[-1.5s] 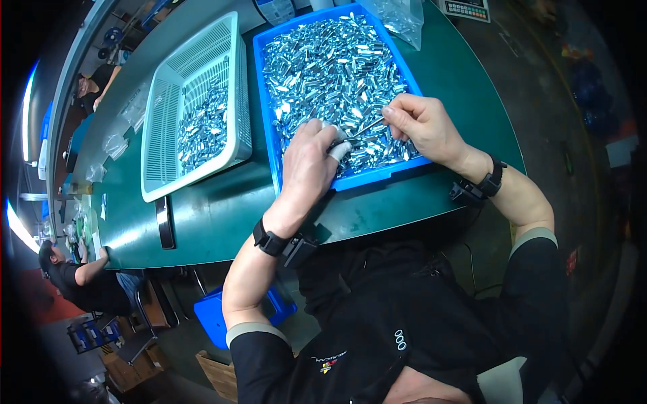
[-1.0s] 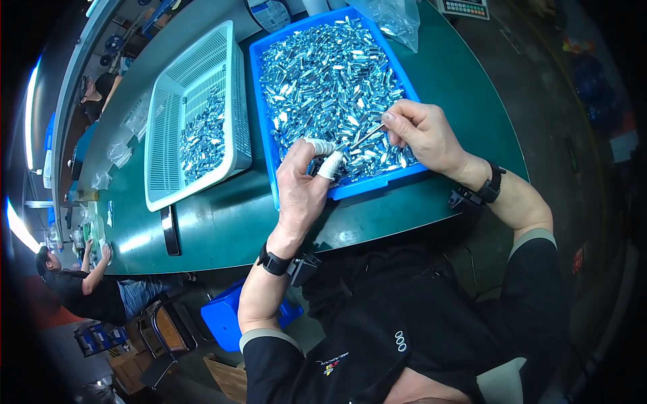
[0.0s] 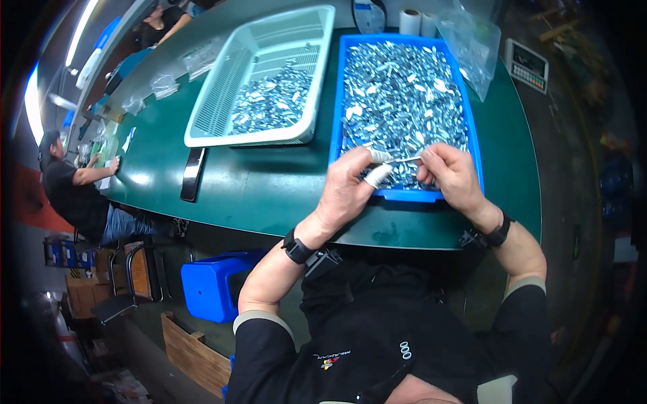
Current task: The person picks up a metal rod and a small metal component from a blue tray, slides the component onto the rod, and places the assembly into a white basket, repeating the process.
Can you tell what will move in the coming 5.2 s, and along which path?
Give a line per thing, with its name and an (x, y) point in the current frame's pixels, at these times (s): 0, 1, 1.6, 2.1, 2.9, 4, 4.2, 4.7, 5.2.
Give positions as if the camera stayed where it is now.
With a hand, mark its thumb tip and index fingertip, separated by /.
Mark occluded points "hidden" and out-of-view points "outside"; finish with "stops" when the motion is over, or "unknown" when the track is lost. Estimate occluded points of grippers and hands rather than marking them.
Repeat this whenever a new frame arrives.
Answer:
thin metal rod: (407, 160) (400, 157) (407, 154) (405, 147) (407, 161) (412, 136) (409, 140) (409, 150) (411, 139)
small silver metal component: hidden hidden hidden hidden (392, 163) (378, 133) (379, 138) (396, 147) hidden
left hand: (385, 171)/(383, 161) (378, 165)/(379, 152) (383, 159)/(378, 148) (368, 159)/(366, 148) (390, 169)/(388, 159) (374, 142)/(373, 131) (376, 147)/(371, 136) (394, 155)/(393, 144) (357, 152)/(362, 135)
right hand: (425, 152)/(418, 163) (417, 160)/(411, 163) (420, 154)/(414, 161) (425, 144)/(419, 152) (418, 150)/(420, 170) (430, 137)/(423, 150) (426, 141)/(421, 153) (422, 144)/(416, 167) (432, 136)/(422, 158)

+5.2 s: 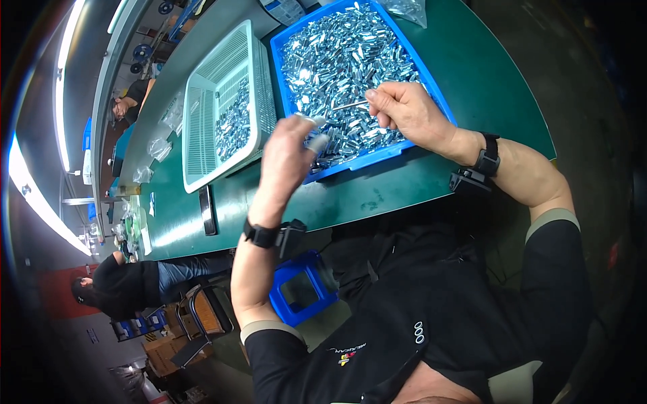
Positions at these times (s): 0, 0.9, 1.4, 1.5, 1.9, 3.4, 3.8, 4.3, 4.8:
thin metal rod: (351, 105) (353, 121) (355, 122) (360, 123) (359, 124) (338, 136) (341, 128) (343, 140) (344, 119)
small silver metal component: hidden hidden hidden hidden hidden hidden (321, 131) (336, 148) (291, 136)
left hand: (317, 139)/(313, 122) (335, 136)/(326, 132) (344, 136)/(333, 132) (344, 135)/(336, 131) (348, 136)/(339, 131) (329, 151)/(327, 144) (317, 134)/(315, 126) (338, 156)/(331, 149) (290, 142)/(281, 135)
right hand: (368, 92)/(374, 116) (364, 110)/(373, 126) (362, 109)/(380, 137) (363, 110)/(383, 138) (365, 116)/(377, 134) (350, 126)/(358, 134) (355, 124)/(357, 129) (349, 126)/(363, 148) (359, 102)/(366, 129)

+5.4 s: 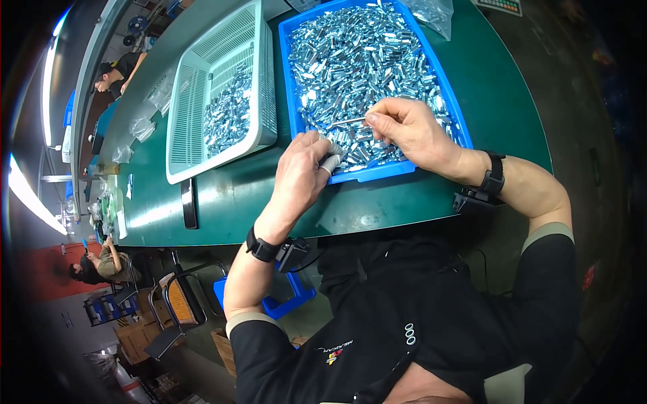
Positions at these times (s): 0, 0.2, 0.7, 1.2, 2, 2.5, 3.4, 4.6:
thin metal rod: (350, 121) (348, 124) (351, 136) (355, 145) (353, 123) (347, 132) (352, 136) (346, 138)
small silver metal component: hidden hidden (332, 142) (346, 147) hidden hidden hidden hidden
small silver metal component: hidden hidden hidden hidden hidden (320, 132) (342, 136) hidden
left hand: (339, 164)/(334, 153) (340, 160)/(335, 151) (331, 151)/(324, 143) (342, 157)/(341, 146) (314, 163)/(318, 160) (317, 138)/(313, 126) (342, 143)/(337, 133) (319, 137)/(316, 119)
right hand: (369, 117)/(368, 129) (368, 121)/(367, 129) (366, 130)/(370, 138) (362, 137)/(373, 161) (371, 114)/(374, 142) (366, 125)/(368, 142) (362, 128)/(368, 154) (362, 135)/(367, 143)

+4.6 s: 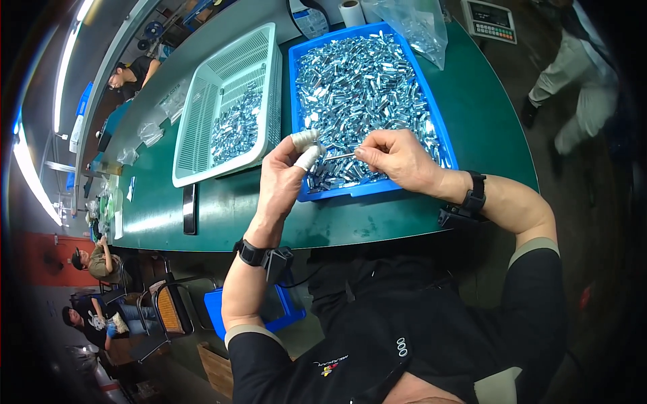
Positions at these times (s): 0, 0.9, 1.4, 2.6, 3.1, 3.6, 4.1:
thin metal rod: (343, 156) (346, 147) (374, 145) (361, 134) (358, 136) (361, 129) (354, 114)
small silver metal component: (320, 147) (327, 147) (359, 151) hidden hidden hidden hidden
left hand: (319, 154)/(317, 138) (330, 154)/(323, 145) (362, 157)/(356, 151) (326, 168)/(327, 161) (329, 172)/(328, 161) (346, 160)/(336, 138) (336, 133)/(341, 123)
right hand: (358, 153)/(361, 162) (361, 139)/(365, 153) (376, 133)/(381, 153) (375, 130)/(383, 144) (374, 132)/(382, 146) (376, 127)/(381, 142) (371, 116)/(374, 131)

